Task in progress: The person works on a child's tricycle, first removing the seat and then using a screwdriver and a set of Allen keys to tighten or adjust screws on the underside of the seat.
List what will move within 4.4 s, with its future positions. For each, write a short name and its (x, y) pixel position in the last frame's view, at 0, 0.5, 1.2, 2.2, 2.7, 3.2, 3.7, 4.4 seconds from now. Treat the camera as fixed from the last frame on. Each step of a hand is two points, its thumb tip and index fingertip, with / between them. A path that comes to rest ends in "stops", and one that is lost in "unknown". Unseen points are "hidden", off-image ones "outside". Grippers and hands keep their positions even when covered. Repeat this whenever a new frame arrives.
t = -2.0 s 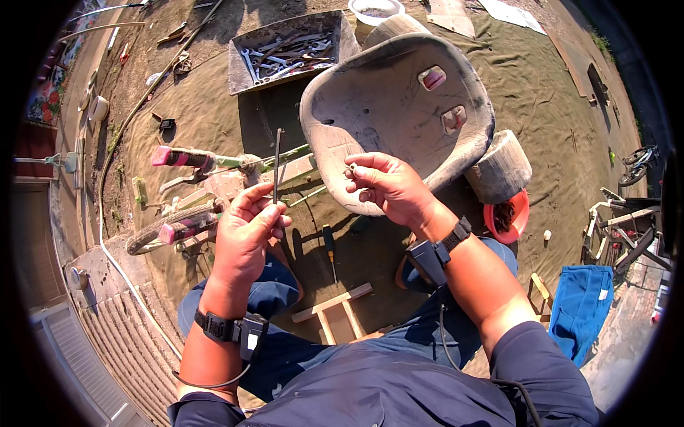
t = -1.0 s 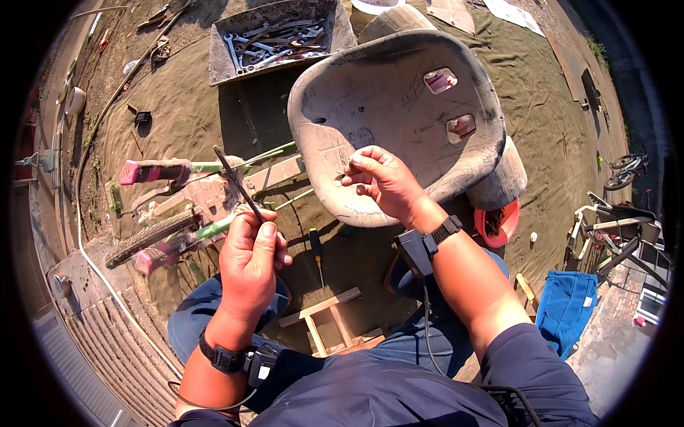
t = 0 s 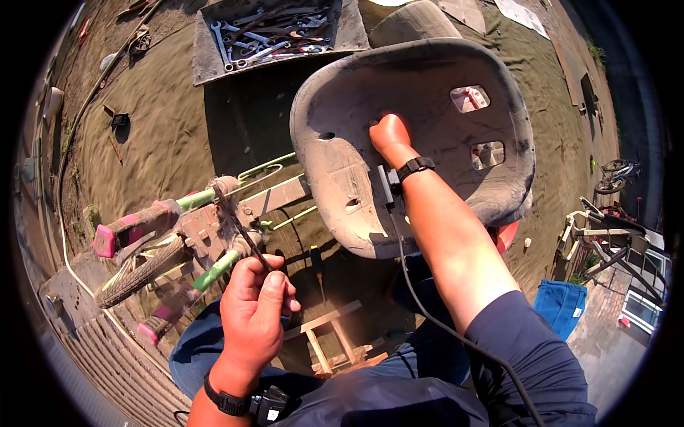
black Allen key: (243, 231) (244, 229) (250, 215) (310, 219) (365, 204) (371, 193) stops
left hand: (277, 273)/(279, 262) (279, 271)/(280, 259) (283, 262)/(285, 251) (317, 259)/(315, 251) (353, 233)/(347, 222) (355, 212)/(354, 204) (353, 217)/(350, 205) (350, 210)/(351, 200)
right hand: (371, 123)/(378, 123) (361, 131)/(367, 131) (398, 24)/(380, 30) (512, 165)/(531, 151) (501, 154)/(506, 137) (501, 160)/(505, 142) (505, 167)/(506, 148) (506, 164)/(506, 147)

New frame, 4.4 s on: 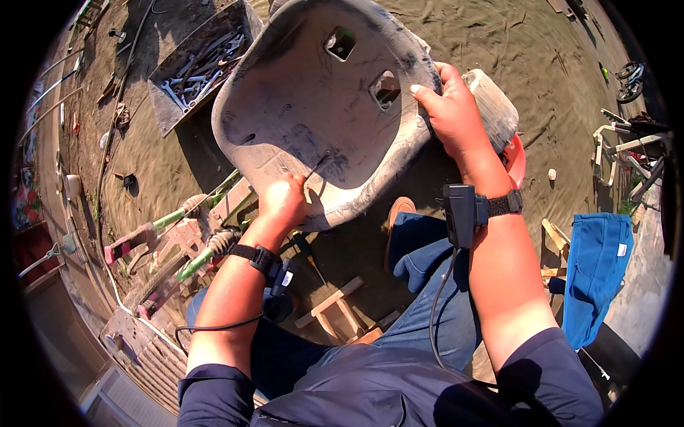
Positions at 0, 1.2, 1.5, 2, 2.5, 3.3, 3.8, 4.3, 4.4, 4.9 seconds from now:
left hand: (300, 191)/(302, 182) (296, 190)/(297, 181) (291, 180)/(300, 170) (301, 167)/(301, 163) (292, 181)/(302, 168) (297, 172)/(296, 170) (292, 184)/(298, 169) (294, 166)/(295, 166) (293, 166)/(292, 165) (298, 178)/(295, 168)

